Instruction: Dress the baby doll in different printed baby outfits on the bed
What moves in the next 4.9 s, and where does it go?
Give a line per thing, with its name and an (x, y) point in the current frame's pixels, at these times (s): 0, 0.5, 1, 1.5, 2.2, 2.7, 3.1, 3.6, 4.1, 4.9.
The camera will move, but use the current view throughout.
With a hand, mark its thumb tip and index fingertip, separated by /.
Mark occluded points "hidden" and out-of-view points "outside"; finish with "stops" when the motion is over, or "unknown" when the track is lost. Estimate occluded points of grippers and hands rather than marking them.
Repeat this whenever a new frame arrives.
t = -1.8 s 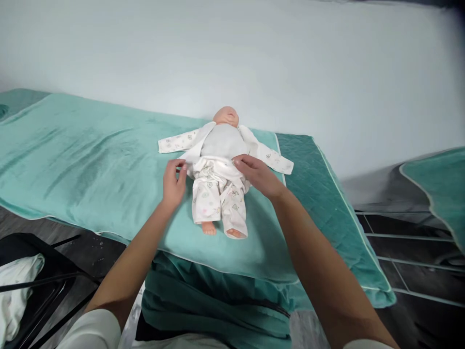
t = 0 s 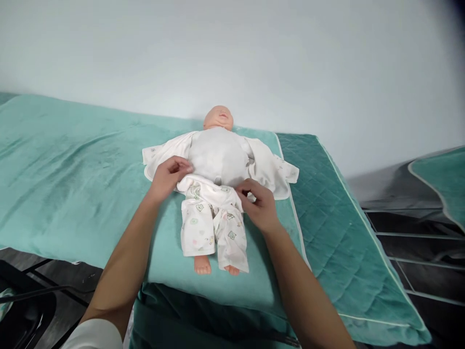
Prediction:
white printed baby pants: (214, 213) (211, 217) (215, 200) (213, 196) (213, 200) (214, 200) (213, 198) (214, 199) (216, 196) (214, 201)
left hand: (190, 168)/(189, 166) (203, 183)/(198, 183) (196, 160)/(191, 161) (197, 149)/(192, 150) (198, 161)/(200, 162) (196, 162)/(200, 153) (198, 155)/(198, 154) (195, 155)/(195, 151) (196, 144)/(196, 148) (216, 151)/(212, 154)
right hand: (235, 190)/(236, 195) (222, 209)/(224, 205) (245, 160)/(247, 168) (241, 167)/(243, 173) (232, 178)/(241, 169) (236, 175)/(245, 167) (237, 170)/(244, 166) (236, 173)/(243, 168) (236, 167)/(245, 168) (219, 162)/(230, 157)

